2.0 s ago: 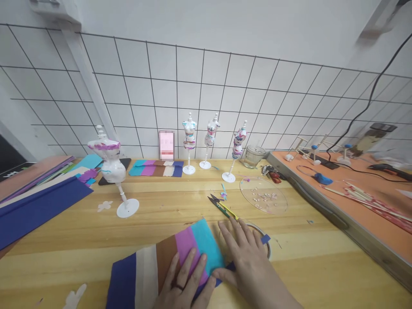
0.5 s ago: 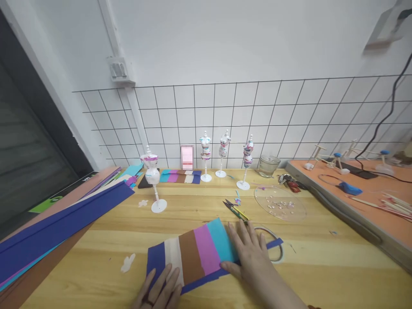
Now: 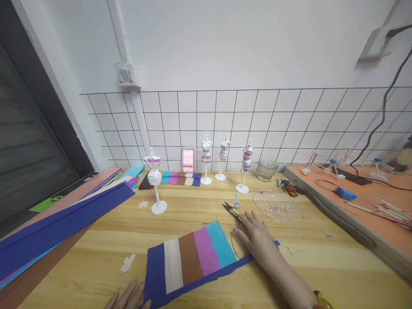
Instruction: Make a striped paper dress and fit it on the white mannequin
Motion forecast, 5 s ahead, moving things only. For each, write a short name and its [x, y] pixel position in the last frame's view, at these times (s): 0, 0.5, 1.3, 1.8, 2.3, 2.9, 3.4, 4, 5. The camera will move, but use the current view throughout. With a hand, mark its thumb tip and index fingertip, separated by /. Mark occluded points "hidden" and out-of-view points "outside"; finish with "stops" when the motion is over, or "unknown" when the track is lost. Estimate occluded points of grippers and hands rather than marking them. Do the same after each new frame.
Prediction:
striped paper sheet: [190, 260] [190, 260] [193, 264] [191, 262] [189, 259] [194, 258] [197, 261] [198, 264] [196, 244]
yellow and black thread snips: [234, 214] [237, 210] [255, 211] [250, 217] [252, 217] [247, 227] [241, 236] [240, 236] [232, 242]
right hand: [236, 230]/[238, 217] [238, 221]/[232, 216] [252, 213]/[254, 206] [240, 219]/[246, 232] [245, 217]/[246, 222] [238, 239]/[243, 239] [241, 260]/[240, 251] [238, 259]/[236, 247] [236, 256]/[234, 253]

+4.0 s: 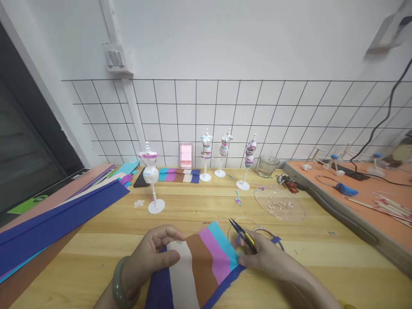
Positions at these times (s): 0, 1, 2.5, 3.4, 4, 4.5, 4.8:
striped paper sheet: [200, 268] [197, 245] [190, 247] [179, 228] [181, 228] stops
yellow and black thread snips: [244, 236] [236, 243] [225, 251] [223, 255] [221, 258] [221, 253] [221, 254]
left hand: [180, 253]/[181, 241] [180, 220]/[177, 218] [213, 247]/[230, 248] [192, 224]/[196, 227] [194, 230]/[198, 225] [195, 231]/[199, 228] [195, 231]/[199, 228]
right hand: [243, 262]/[241, 249] [241, 258]/[239, 255] [223, 258]/[218, 255] unknown

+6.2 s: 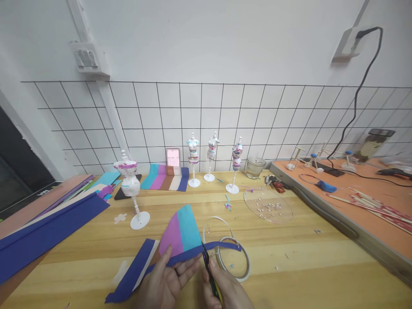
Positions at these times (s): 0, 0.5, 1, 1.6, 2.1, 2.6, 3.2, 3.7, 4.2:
striped paper sheet: [165, 244] [162, 243] [161, 243] [165, 244] [168, 246] [157, 239] [152, 240] [151, 242] [150, 244]
yellow and black thread snips: [210, 274] [211, 274] [208, 279] [212, 271] [213, 270] [216, 255] [217, 245] [207, 295] [196, 304]
long dark blue paper strip offcut: hidden hidden hidden [223, 252] [223, 252] [223, 252] [197, 250] [185, 273] [172, 288]
left hand: [181, 248]/[187, 245] [174, 245]/[182, 238] [170, 243]/[174, 228] [171, 245]/[174, 225] [172, 252]/[174, 233] [156, 247]/[163, 236] [160, 238]/[165, 232] [162, 238]/[170, 233] [162, 241]/[171, 236]
right hand: [213, 256]/[203, 284] [213, 253]/[202, 276] [209, 254]/[199, 285] [216, 253]/[200, 280] [216, 252]/[204, 278] [215, 249]/[213, 264] [216, 256]/[216, 253] outside/[200, 301] [199, 300]/[197, 295]

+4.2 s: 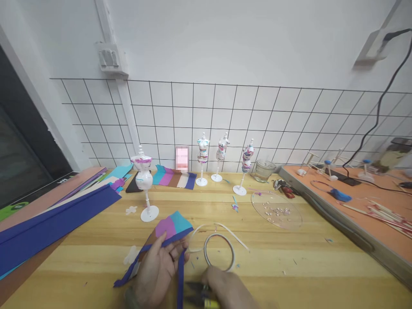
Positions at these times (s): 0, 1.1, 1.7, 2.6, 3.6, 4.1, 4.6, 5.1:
striped paper sheet: [161, 236] [151, 234] [153, 230] [161, 229] [151, 225] [167, 234] [185, 245] [183, 235]
yellow and black thread snips: [203, 297] [202, 245] [213, 252] [265, 215] [215, 246] [204, 242] [209, 246] [215, 250]
thin roll of tape: [219, 252] hidden hidden [260, 240] stops
long dark blue paper strip offcut: [181, 279] [159, 284] [161, 275] [169, 268] [197, 250] [208, 271] stops
white tape backing strip: [223, 226] [223, 226] [223, 226] [240, 217] [237, 218] stops
left hand: [172, 234]/[180, 230] [159, 232]/[162, 234] [159, 230]/[164, 229] [165, 231]/[169, 228] [157, 227]/[166, 223] unknown
right hand: [205, 294]/[204, 288] [202, 252]/[204, 254] [229, 259]/[222, 258] [257, 219]/[258, 220] [214, 257]/[214, 256] [206, 251]/[207, 247] unknown

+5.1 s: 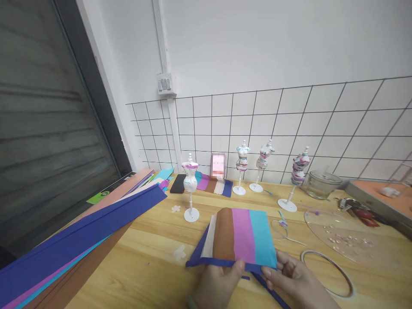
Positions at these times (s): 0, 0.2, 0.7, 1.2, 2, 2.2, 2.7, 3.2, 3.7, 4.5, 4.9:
striped paper sheet: [230, 240] [235, 228] [239, 222] [246, 219] [263, 253] [274, 273] [264, 287] [238, 255] outside [241, 296] [243, 289]
yellow and black thread snips: [266, 264] [270, 267] [270, 267] [270, 267] [270, 267] [270, 267] [270, 267] [270, 267] [270, 267] [263, 248] [270, 248]
left hand: [242, 258]/[239, 242] [222, 234]/[226, 230] [209, 224]/[217, 218] [219, 230]/[223, 227] [213, 226]/[223, 251] [226, 236]/[246, 240] [257, 277]/[256, 253] [225, 231]/[208, 214] [243, 275]/[241, 245] [248, 268]/[243, 246] [247, 263]/[244, 257]
right hand: [261, 267]/[261, 271] [274, 259]/[275, 262] [283, 251]/[279, 253] [290, 238]/[288, 239] [309, 234]/[300, 229] [304, 243]/[295, 236] [285, 239]/[265, 242] [271, 258]/[270, 265] outside/[261, 308] [274, 258]/[260, 248] [274, 253]/[269, 255]

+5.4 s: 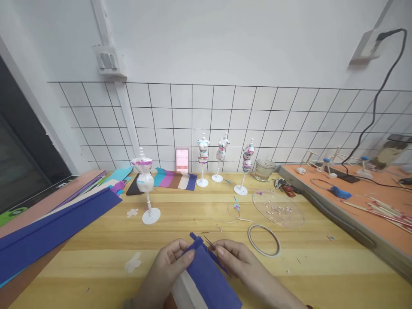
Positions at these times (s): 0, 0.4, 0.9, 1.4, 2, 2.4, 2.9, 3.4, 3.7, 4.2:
striped paper sheet: [200, 283] [202, 284] [205, 288] [205, 287] [204, 287] [206, 293] [209, 280] [194, 238] [200, 225] [190, 234]
yellow and black thread snips: [212, 246] [209, 253] [210, 252] [208, 250] [209, 249] [220, 254] [246, 223] [248, 237] [239, 247] [230, 245]
left hand: [197, 251]/[196, 257] [199, 252]/[199, 257] [204, 254]/[204, 263] [204, 254]/[204, 262] [204, 254]/[203, 262] [210, 264]/[206, 271] [191, 267]/[181, 278] [151, 219]/[169, 214] [180, 232]/[203, 231] [189, 240]/[196, 225]
right hand: [216, 247]/[208, 257] [212, 254]/[208, 270] [210, 251]/[209, 269] [209, 251]/[210, 270] [210, 250]/[212, 269] [206, 272]/[207, 266] [234, 230]/[236, 233] [232, 224]/[239, 235] [224, 234]/[228, 239] [211, 249]/[211, 252]

